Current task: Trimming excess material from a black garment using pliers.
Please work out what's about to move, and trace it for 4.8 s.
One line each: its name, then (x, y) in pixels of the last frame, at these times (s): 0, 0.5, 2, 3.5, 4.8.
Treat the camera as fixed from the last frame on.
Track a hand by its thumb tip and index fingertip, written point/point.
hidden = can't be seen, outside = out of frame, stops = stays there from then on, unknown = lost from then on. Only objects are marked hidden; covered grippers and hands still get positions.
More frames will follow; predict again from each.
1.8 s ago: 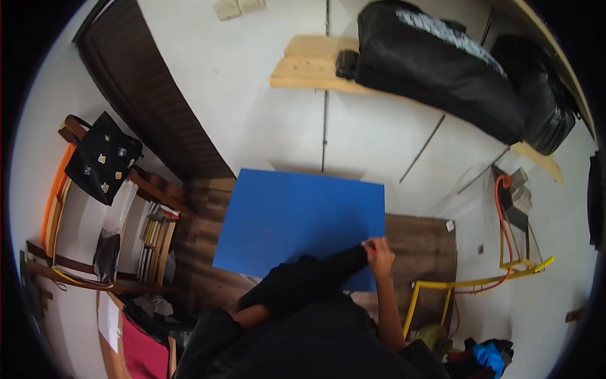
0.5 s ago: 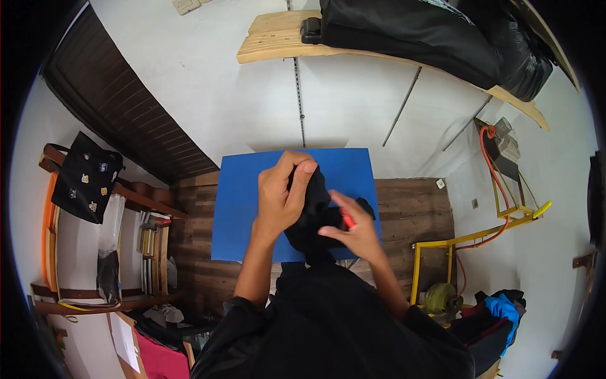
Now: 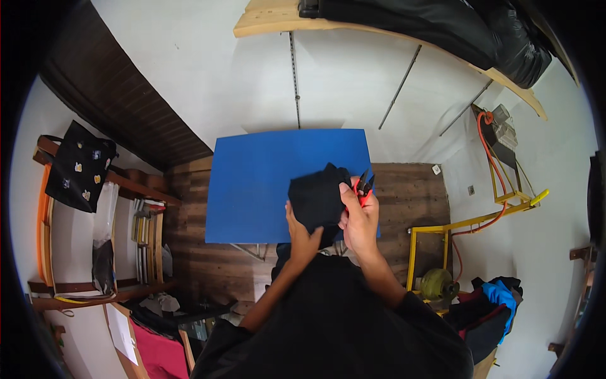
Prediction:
black garment: (317, 201) (351, 199) (325, 207) (305, 195) (345, 223)
red-handled thread snips: (363, 188) (456, 167) (446, 192) (422, 160) (405, 207)
left hand: (322, 226)/(294, 201) (289, 193)/(304, 192) (276, 217)/(276, 201) (192, 168)/(202, 154) (344, 223)/(332, 198)
right hand: (343, 185)/(347, 192) (444, 160)/(436, 170) (435, 187)/(437, 189) (404, 154)/(409, 159) (380, 196)/(389, 214)

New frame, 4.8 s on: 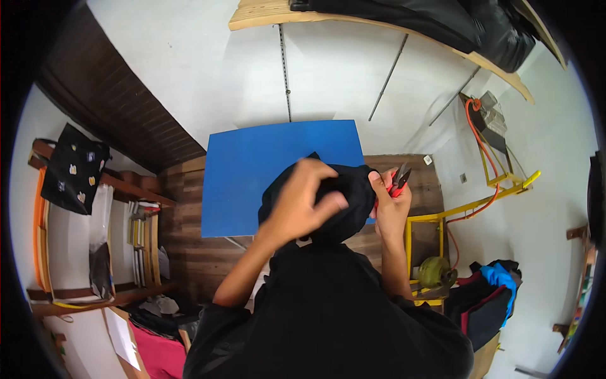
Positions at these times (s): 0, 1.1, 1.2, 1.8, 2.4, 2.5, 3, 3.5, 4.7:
black garment: (341, 201) (337, 207) (336, 206) (326, 203) (345, 200) (346, 200) (323, 183) (326, 194) (296, 184)
red-handled thread snips: (399, 182) (419, 191) (423, 191) (418, 182) (397, 176) (392, 172) (381, 179) (381, 139) (348, 182)
left hand: (340, 201)/(327, 177) (320, 212)/(327, 203) (316, 216)/(325, 204) (217, 178)/(211, 165) (347, 164)/(348, 175) (356, 161)/(362, 165) (339, 133)/(325, 145) (368, 141)/(365, 105) (293, 173)/(276, 161)
right hand: (373, 173)/(383, 190) (401, 171)/(410, 189) (407, 170)/(415, 188) (394, 167)/(408, 183) (370, 179)/(387, 179) (369, 183)/(386, 179) (358, 186)/(378, 180) (365, 125)/(360, 125) (327, 177)/(331, 176)

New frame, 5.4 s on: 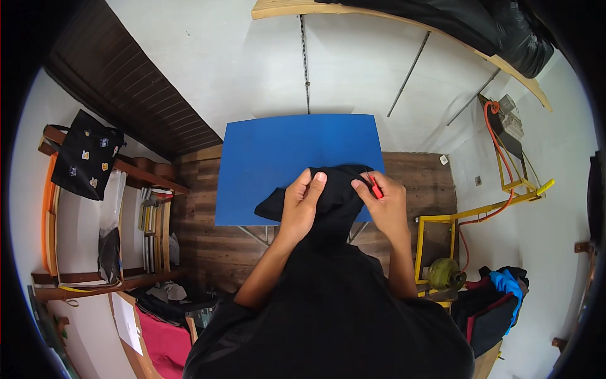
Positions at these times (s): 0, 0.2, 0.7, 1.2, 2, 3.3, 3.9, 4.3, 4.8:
black garment: (331, 199) (337, 196) (332, 185) (335, 199) (335, 181) (363, 176) (371, 187) (357, 188) (343, 197)
red-handled thread snips: (375, 188) (385, 179) (374, 190) (365, 187) (356, 193) (385, 189) (395, 200) (385, 202) (371, 212)
left hand: (322, 173)/(316, 192) (327, 180)/(310, 195) (343, 202)/(327, 203) (326, 204)/(332, 195) (333, 199)/(343, 184) (370, 190)/(373, 190) (376, 206)/(380, 197) (367, 216)/(366, 208) (352, 219)/(346, 219)
right hand: (355, 183)/(364, 181) (367, 173)/(379, 173) (352, 183)/(359, 190) (360, 196)/(365, 173) (346, 196)/(360, 191) (376, 193)/(389, 186) (386, 204)/(398, 199) (374, 206)/(389, 203) (361, 217)/(375, 209)

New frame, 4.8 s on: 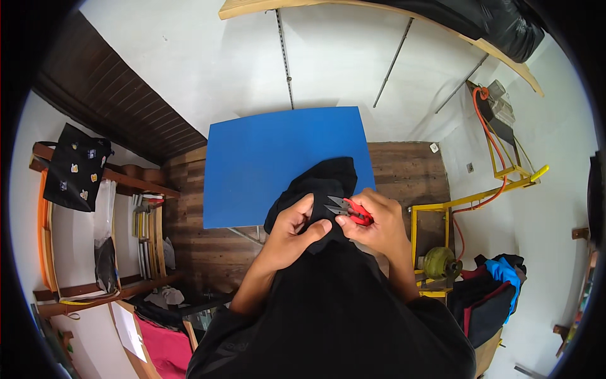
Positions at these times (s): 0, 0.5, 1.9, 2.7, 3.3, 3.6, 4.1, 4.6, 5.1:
black garment: (320, 197) (312, 200) (304, 208) (313, 203) (314, 196) (315, 197) (300, 193) (278, 162) (258, 156)
red-handled thread snips: (350, 210) (343, 214) (328, 216) (339, 207) (343, 199) (341, 188) (320, 164) (296, 134) (281, 133)
left hand: (330, 220)/(324, 219) (325, 228)/(326, 222) (307, 224)/(311, 218) (329, 240)/(328, 200) (322, 206)/(318, 210) (325, 202)/(327, 190) (295, 169)/(303, 167) (275, 142)/(277, 125) (258, 132)/(261, 134)
right hand: (340, 216)/(355, 208) (333, 218)/(347, 211) (321, 221)/(333, 214) (332, 212)/(343, 204) (332, 204)/(343, 194) (331, 195)/(343, 186) (309, 172)/(321, 162) (286, 143)/(296, 131) (272, 139)/(282, 130)

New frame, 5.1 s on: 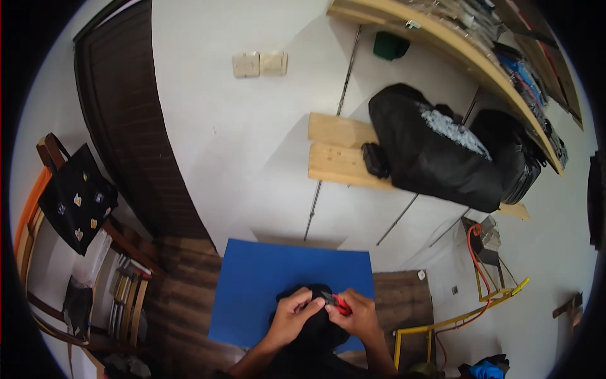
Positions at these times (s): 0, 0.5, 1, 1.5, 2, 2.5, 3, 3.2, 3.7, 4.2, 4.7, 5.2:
red-handled thread snips: (337, 303) (326, 317) (333, 323) (335, 334) (330, 334) (333, 330) (339, 323) (342, 320) (340, 322) (338, 326) stops
left hand: (321, 301)/(322, 302) (312, 327)/(315, 313) (316, 327)/(321, 320) (319, 343)/(324, 327) (315, 339)/(319, 329) (318, 349)/(324, 327) (323, 327)/(327, 319) (329, 326)/(333, 316) (327, 334)/(331, 314) (325, 347)/(329, 321) (325, 332)/(330, 326) (321, 336)/(326, 329)
right hand: (329, 307)/(338, 301) (320, 320)/(330, 315) (325, 327)/(338, 322) (325, 336)/(339, 332) (321, 337)/(334, 332) (325, 333)/(335, 328) (333, 327)/(344, 323) (334, 324)/(345, 318) (331, 326)/(345, 320) (330, 330)/(340, 325) stops

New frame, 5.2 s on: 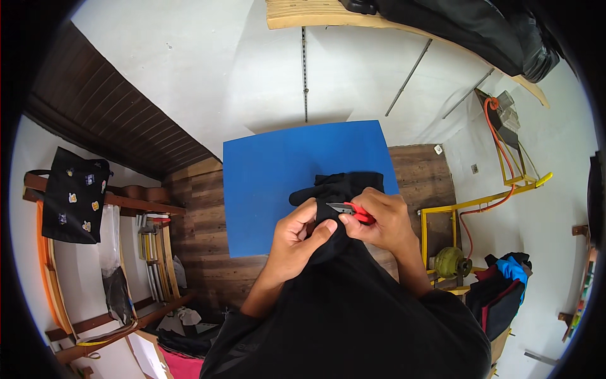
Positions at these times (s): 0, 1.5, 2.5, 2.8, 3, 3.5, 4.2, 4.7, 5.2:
black garment: (331, 201) (323, 199) (332, 210) (331, 209) (332, 210) (341, 214) (337, 220) stops
red-handled thread snips: (351, 210) (343, 206) (376, 189) (395, 211) (388, 221) (366, 223) (352, 220) (353, 211) (351, 211)
left hand: (334, 223)/(339, 213) (329, 225)/(330, 200) (327, 222)/(319, 181) (317, 217)/(311, 180) (297, 185)/(295, 183) (335, 223)/(315, 227) (333, 236)/(329, 232) (328, 218)/(333, 219) (334, 225)/(338, 215)
right hand: (341, 217)/(356, 207) (334, 213)/(349, 202) (352, 193)/(364, 187) (368, 211)/(385, 209) (364, 223)/(377, 217) (353, 240)/(364, 220) (343, 228)/(356, 216) (346, 219)/(357, 208) (343, 220)/(358, 211)

